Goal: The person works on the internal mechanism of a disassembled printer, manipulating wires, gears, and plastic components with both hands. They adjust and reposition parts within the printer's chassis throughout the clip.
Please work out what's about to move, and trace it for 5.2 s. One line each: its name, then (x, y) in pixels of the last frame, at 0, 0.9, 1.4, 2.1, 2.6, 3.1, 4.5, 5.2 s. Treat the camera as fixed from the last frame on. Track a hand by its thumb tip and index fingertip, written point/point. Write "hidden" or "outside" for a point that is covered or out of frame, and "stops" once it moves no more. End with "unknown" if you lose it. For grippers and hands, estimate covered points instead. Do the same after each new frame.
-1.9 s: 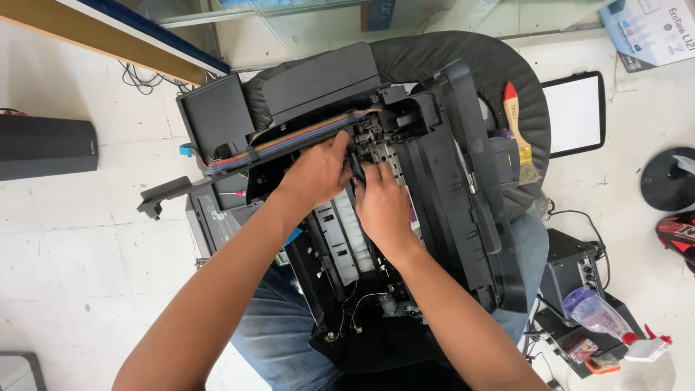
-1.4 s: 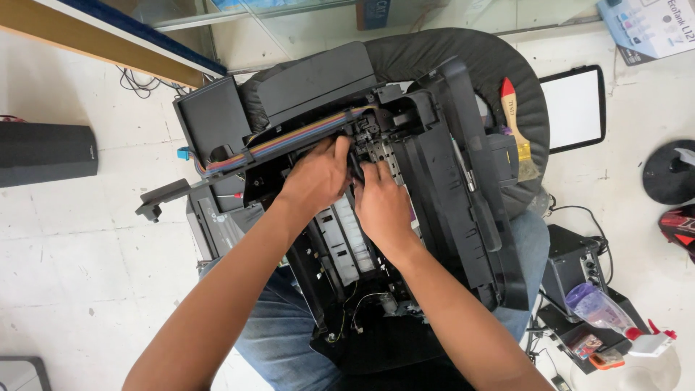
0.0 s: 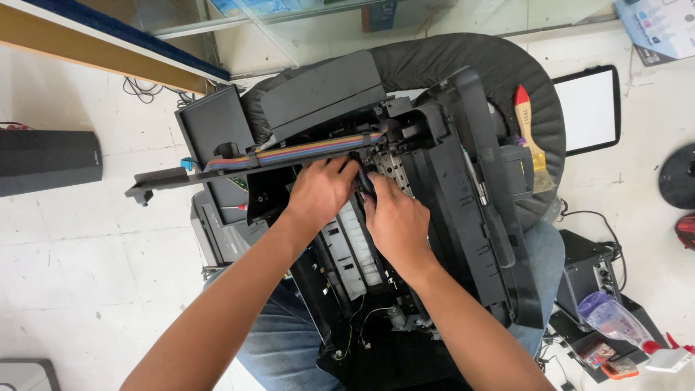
black open printer chassis: (400, 219) (397, 215) (391, 223) (384, 230) (393, 229) stops
left hand: (350, 177)/(355, 166) (350, 178)/(342, 155) (345, 182)/(338, 197) (346, 181)/(352, 151) (352, 179)/(344, 152) (353, 179)/(350, 158) (352, 184)/(353, 164) (354, 178)/(340, 181)
right hand: (367, 200)/(373, 179) (367, 199)/(367, 178) (381, 252)/(380, 224) (384, 258)/(374, 233) (394, 263)/(382, 227) (397, 267)/(385, 233) (419, 334)/(398, 323) (420, 354)/(411, 341)

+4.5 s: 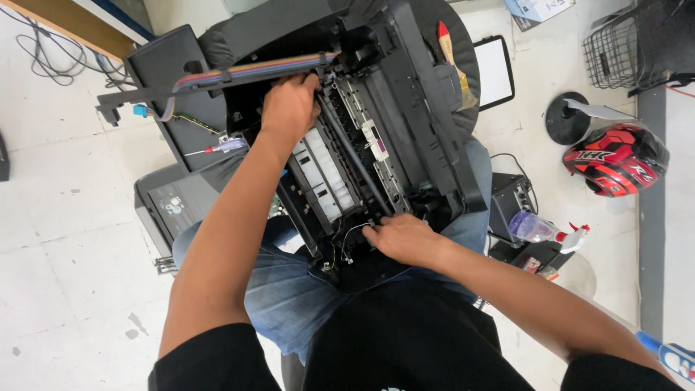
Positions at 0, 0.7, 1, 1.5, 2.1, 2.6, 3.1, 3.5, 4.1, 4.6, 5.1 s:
left hand: (312, 109)/(312, 89) (312, 112)/(300, 115) (316, 106)/(297, 108) (312, 106)/(310, 91) (311, 110)/(304, 87) (310, 101)/(303, 87) (308, 100)/(300, 87) (307, 110)/(304, 99) (303, 104)/(300, 97) (309, 112)/(307, 103) (301, 112)/(308, 102)
right hand: (392, 236)/(372, 230) (396, 249)/(386, 240) (403, 250)/(393, 240) (352, 165)/(345, 145) (360, 165)/(347, 140) (362, 161)/(350, 139) (364, 162)/(350, 139) (365, 160)/(352, 140) (363, 165)/(347, 143) stops

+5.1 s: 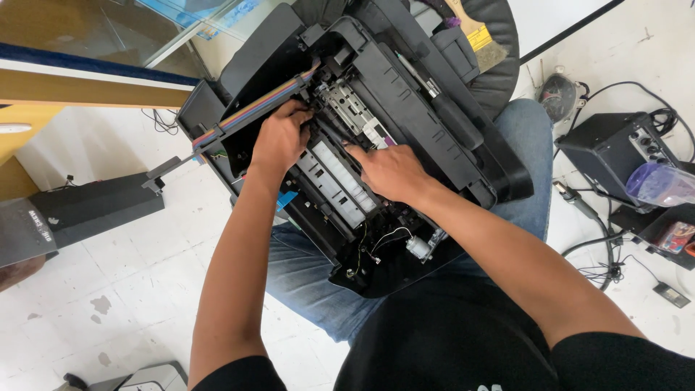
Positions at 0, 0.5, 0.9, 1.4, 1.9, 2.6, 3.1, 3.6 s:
black open printer chassis: (362, 146) (362, 145) (363, 148) (362, 146) (359, 146) (318, 133) (300, 127) (300, 123)
black roller shaft with motor bracket: (358, 160) (360, 158) (354, 162) (355, 160) (354, 159) (338, 157) (327, 151) (321, 146)
left hand: (307, 128)/(312, 116) (309, 125)/(310, 112) (310, 129)/(308, 114) (311, 129)/(310, 113) (307, 129)/(299, 101) (253, 151)/(248, 141) (245, 150)/(248, 149) (258, 154)/(258, 155)
right hand: (367, 173)/(352, 154) (369, 172)/(354, 153) (365, 167)/(344, 145) (362, 168)/(342, 145) (350, 164)/(344, 155) (312, 129)/(304, 109) (312, 127)/(309, 115) (311, 128)/(309, 116)

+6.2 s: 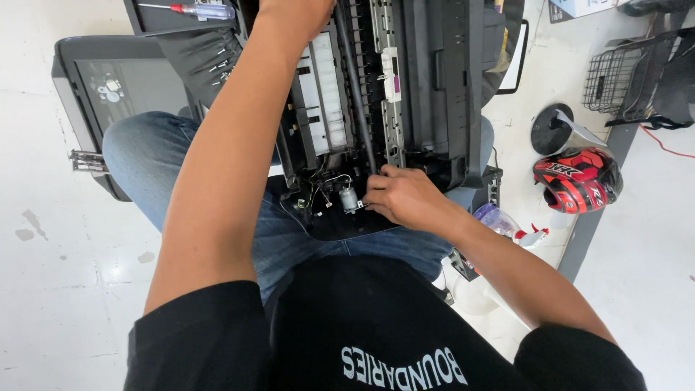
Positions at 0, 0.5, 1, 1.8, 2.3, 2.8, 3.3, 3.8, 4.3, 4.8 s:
right hand: (366, 201)/(372, 202) (403, 178)/(398, 175) (381, 171)/(379, 158) (351, 89)/(358, 77) (351, 86)/(359, 76) stops

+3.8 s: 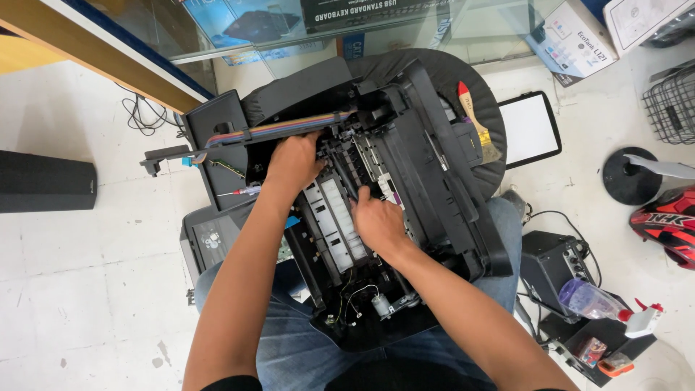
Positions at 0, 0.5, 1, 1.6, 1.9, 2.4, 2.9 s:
left hand: (323, 166)/(315, 136) (301, 175)/(290, 163) (326, 170)/(326, 146) (328, 166)/(323, 145) (327, 165)/(323, 144) stops
right hand: (353, 208)/(363, 198) (353, 206)/(363, 198) (351, 209)/(363, 199) (350, 209)/(362, 200) (349, 204)/(358, 196) (357, 205)/(357, 194) (356, 203)/(351, 187)

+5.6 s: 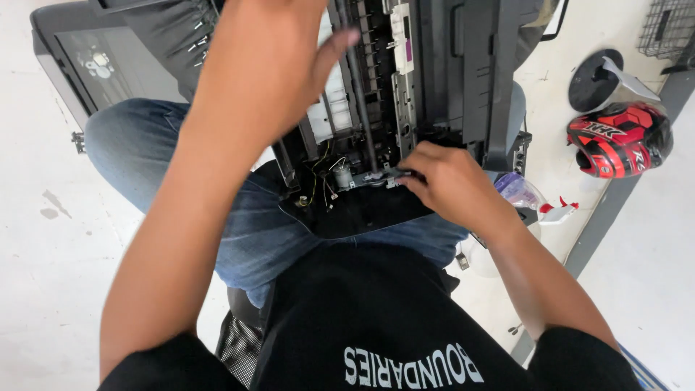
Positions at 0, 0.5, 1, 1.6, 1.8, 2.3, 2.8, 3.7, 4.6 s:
black open printer chassis: (378, 60) (374, 100) (373, 138) (386, 76) (382, 73) (373, 73) (375, 65) (385, 49) (384, 66)
black roller shaft with motor bracket: (354, 71) (360, 90) (360, 113) (362, 75) (362, 72) (362, 70) (354, 70) (363, 54) (354, 71)
left hand: (347, 58)/(346, 0) (288, 186)/(262, 169) (293, 201)/(280, 188) (308, 215)/(288, 205) (307, 213)/(287, 203) (307, 207)/(286, 195) (336, 192)/(323, 176) (371, 177)/(375, 170) (372, 179)/(363, 175)
right hand: (402, 177)/(401, 169) (376, 185)/(380, 177) (389, 171)/(385, 163) (397, 174)/(392, 164) (391, 172)/(386, 167) (389, 166)/(384, 162) (413, 178)/(409, 170) (467, 145)/(478, 141) (484, 138)/(503, 129)

